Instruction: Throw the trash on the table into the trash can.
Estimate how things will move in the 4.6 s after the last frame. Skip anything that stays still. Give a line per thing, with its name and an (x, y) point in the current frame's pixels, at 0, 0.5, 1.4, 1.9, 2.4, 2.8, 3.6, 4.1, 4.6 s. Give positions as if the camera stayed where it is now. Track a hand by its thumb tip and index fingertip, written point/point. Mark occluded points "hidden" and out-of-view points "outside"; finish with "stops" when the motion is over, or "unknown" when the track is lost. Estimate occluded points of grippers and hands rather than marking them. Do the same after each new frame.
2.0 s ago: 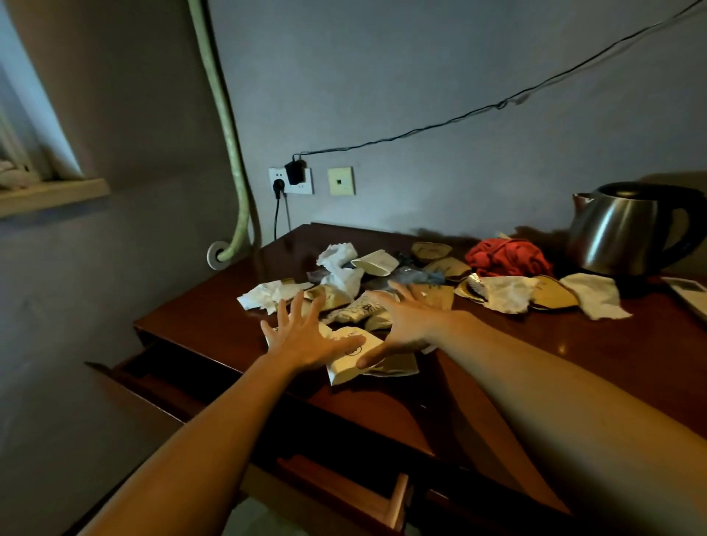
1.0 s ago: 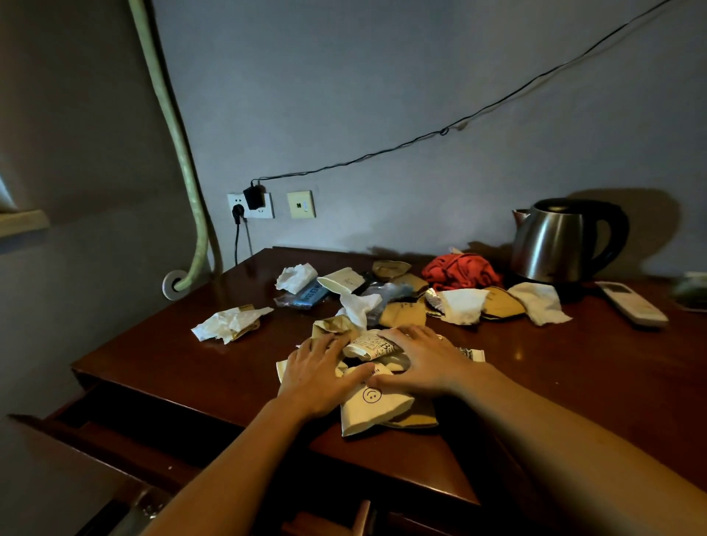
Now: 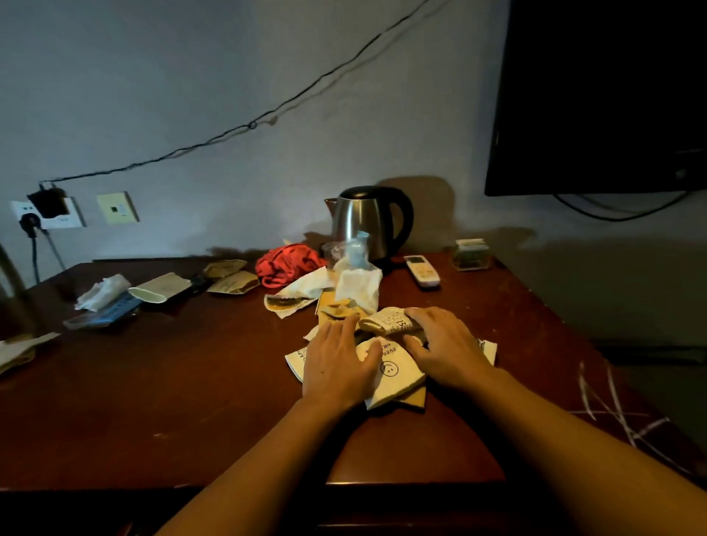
white smiley-face paper cup: (391, 372) (398, 359) (392, 357) (388, 365) (384, 358) (390, 334) (399, 315) (502, 354) outside
white doodle-print paper cup: (389, 322) (396, 315) (336, 299) (373, 298) (357, 299) (352, 299) (345, 291) (406, 334) (610, 376)
brown paper cup with lettering: (413, 397) (424, 382) (408, 389) (397, 393) stops
white animal-face paper cup: hidden (421, 306) (437, 319) stops
crumpled brown paper cup: (340, 309) (376, 298) (373, 310) stops
clear and blue plastic wrapper: (349, 253) (361, 242) (361, 247) stops
white tissue: (358, 287) (384, 280) (391, 284) stops
white doodle-print paper cup: (297, 361) (327, 338) (345, 350) (357, 358) stops
flattened brown paper cup: (320, 294) (349, 286) hidden hidden hidden hidden hidden hidden (361, 306)
left hand: (379, 335)/(361, 314) (391, 314)/(379, 306) (346, 309)/(330, 299) (381, 314)/(365, 282) (370, 306)/(350, 290) (363, 296)/(353, 289) (358, 288)/(351, 291) (418, 315)/(400, 290) (593, 349)/(579, 339)
right hand: (401, 334)/(405, 305) (418, 325)/(415, 301) (389, 343)/(399, 314) (383, 352)/(394, 328) (398, 366)/(383, 336) (395, 344)/(395, 329) (415, 303)/(411, 294) (517, 314)/(506, 313) outside

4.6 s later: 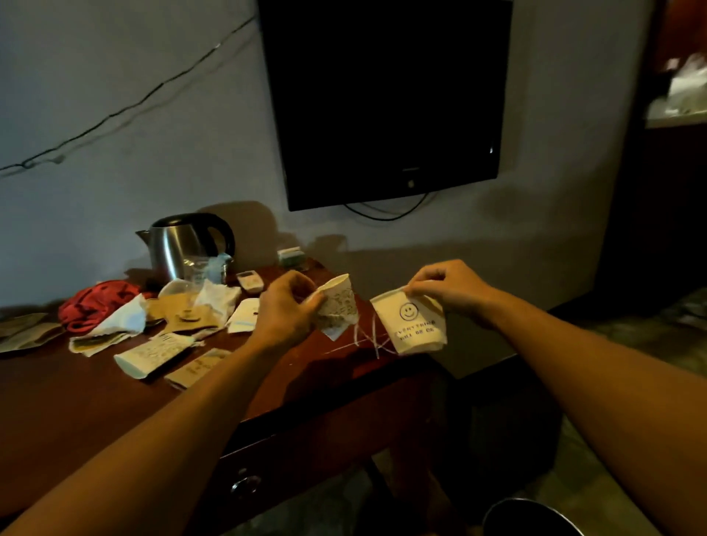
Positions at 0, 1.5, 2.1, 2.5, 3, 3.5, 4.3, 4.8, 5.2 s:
white doodle-print paper cup: (335, 305) (541, 486) hidden hidden hidden hidden hidden hidden hidden
brown paper cup with lettering: (199, 369) (199, 369) (199, 369) (199, 369) (199, 369) (199, 369) (199, 369) (211, 363) (219, 358)
black patterned paper cup: (294, 321) (294, 321) (294, 321) (294, 321) (294, 321) (290, 321) (284, 320) (236, 313) (220, 328)
left hand: (325, 291)/(316, 287) (518, 465)/(518, 457) (508, 450)/(503, 428) (513, 382)/(498, 351) (423, 333)/(403, 291) (323, 341)/(308, 303) (259, 329)/(247, 315) (242, 333)/(229, 299) (240, 339)/(233, 313)
right hand: (408, 289)/(408, 294) (540, 477)/(536, 465) (550, 452)/(549, 441) (523, 376)/(515, 338) (445, 331)/(437, 287) (342, 344)/(338, 298) (267, 321)/(299, 290) (242, 326)/(225, 298) (225, 342)/(209, 305)

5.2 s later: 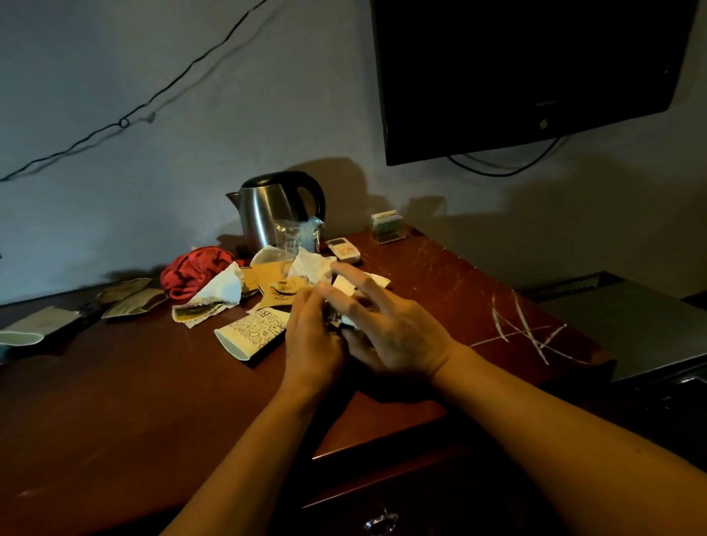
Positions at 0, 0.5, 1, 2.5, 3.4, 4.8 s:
brown paper cup with lettering: (326, 343) (342, 339) (332, 340) outside outside outside
black patterned paper cup: (333, 309) (291, 290) (289, 292) (593, 308) outside hidden
left hand: (353, 323)/(346, 290) (308, 300)/(291, 289) (293, 295)/(301, 308) (565, 298)/(562, 285) outside outside
right hand: (342, 328)/(323, 280) (354, 341)/(334, 308) (353, 353)/(350, 339) outside/(692, 318) outside outside

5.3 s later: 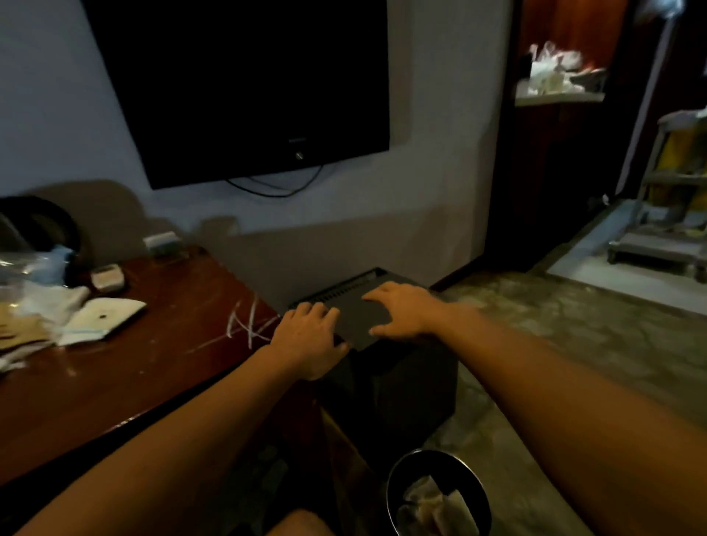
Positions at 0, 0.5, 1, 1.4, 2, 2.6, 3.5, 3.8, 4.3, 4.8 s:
white animal-face paper cup: (102, 318) (102, 318) (102, 318) (99, 316) (81, 301) outside outside outside outside (35, 293)
crumpled brown paper cup: (19, 328) (19, 328) (19, 328) (19, 328) (19, 328) (19, 328) (21, 336) (21, 335) (6, 310) (126, 279)
left hand: (348, 339)/(333, 308) (220, 342)/(203, 301) (122, 348)/(105, 319) (91, 335)/(73, 305) (62, 314)/(47, 308) outside outside outside outside (12, 287)/outside
right hand: (364, 331)/(358, 290) (234, 347)/(232, 297) (144, 357)/(142, 310) (104, 323)/(111, 293) (94, 311)/(87, 307) (52, 342)/(39, 310) (18, 335)/(17, 320) (25, 324)/(19, 319) outside (138, 258)/(112, 247)

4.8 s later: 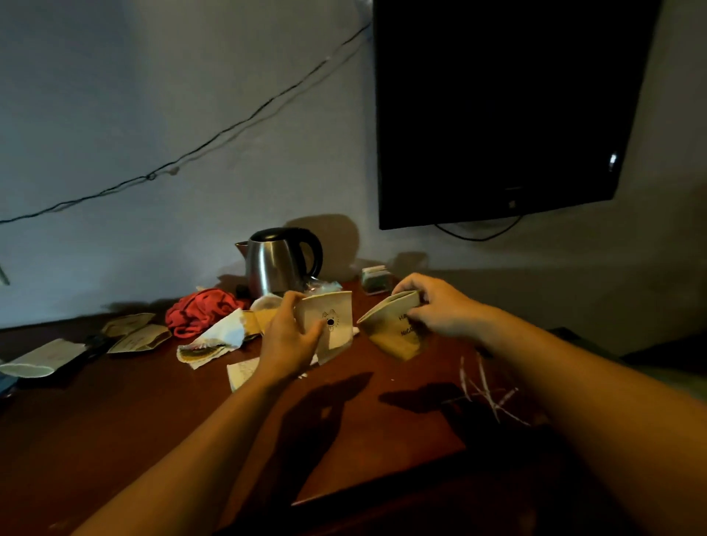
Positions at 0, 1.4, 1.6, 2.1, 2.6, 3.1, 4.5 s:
white animal-face paper cup: (328, 322) outside (697, 535) outside hidden hidden hidden
crumpled brown paper cup: (392, 324) outside outside outside outside outside hidden
left hand: (326, 318)/(314, 300) (688, 495)/(674, 470) (661, 514)/(661, 503) outside outside/(644, 509) (683, 473)/(639, 412) (342, 339)/(330, 310)
right hand: (416, 312)/(398, 299) outside outside outside outside outside/(698, 437) (363, 351)/(357, 315)

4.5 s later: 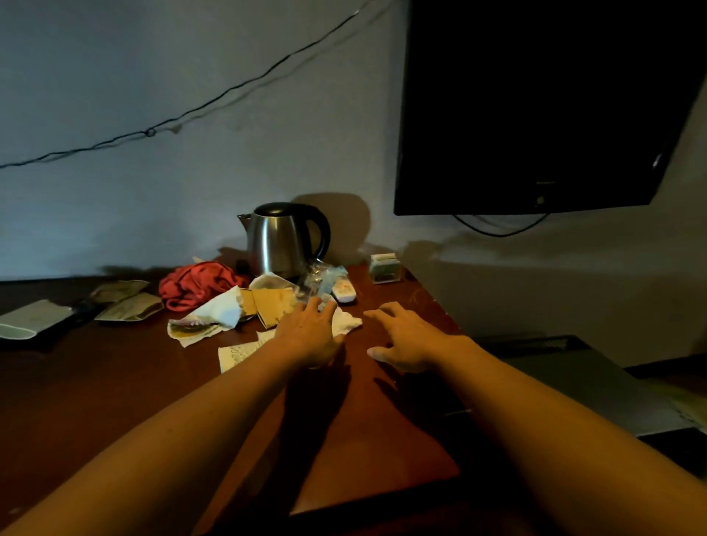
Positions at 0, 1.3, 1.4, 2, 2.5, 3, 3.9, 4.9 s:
clear and blue plastic wrapper: (321, 281) (317, 283) (312, 283) (276, 286) (266, 292) (271, 292) (268, 300) (260, 292)
white tissue: (344, 323) (344, 323) (344, 323) (344, 323) (291, 341) (297, 329) (294, 333) (332, 323)
left hand: (346, 332)/(335, 299) (278, 316)/(284, 319) (271, 306)/(274, 313) (253, 291)/(237, 279) (245, 294)/(242, 294) (253, 298)/(251, 296) (254, 307)/(252, 304) (258, 297)/(256, 304)
right hand: (367, 348)/(364, 307) (307, 305)/(306, 297) (304, 302)/(303, 291) (297, 321)/(290, 314) (288, 347)/(296, 338) (308, 325)/(308, 328) (282, 365)/(278, 356) (334, 299)/(335, 301)

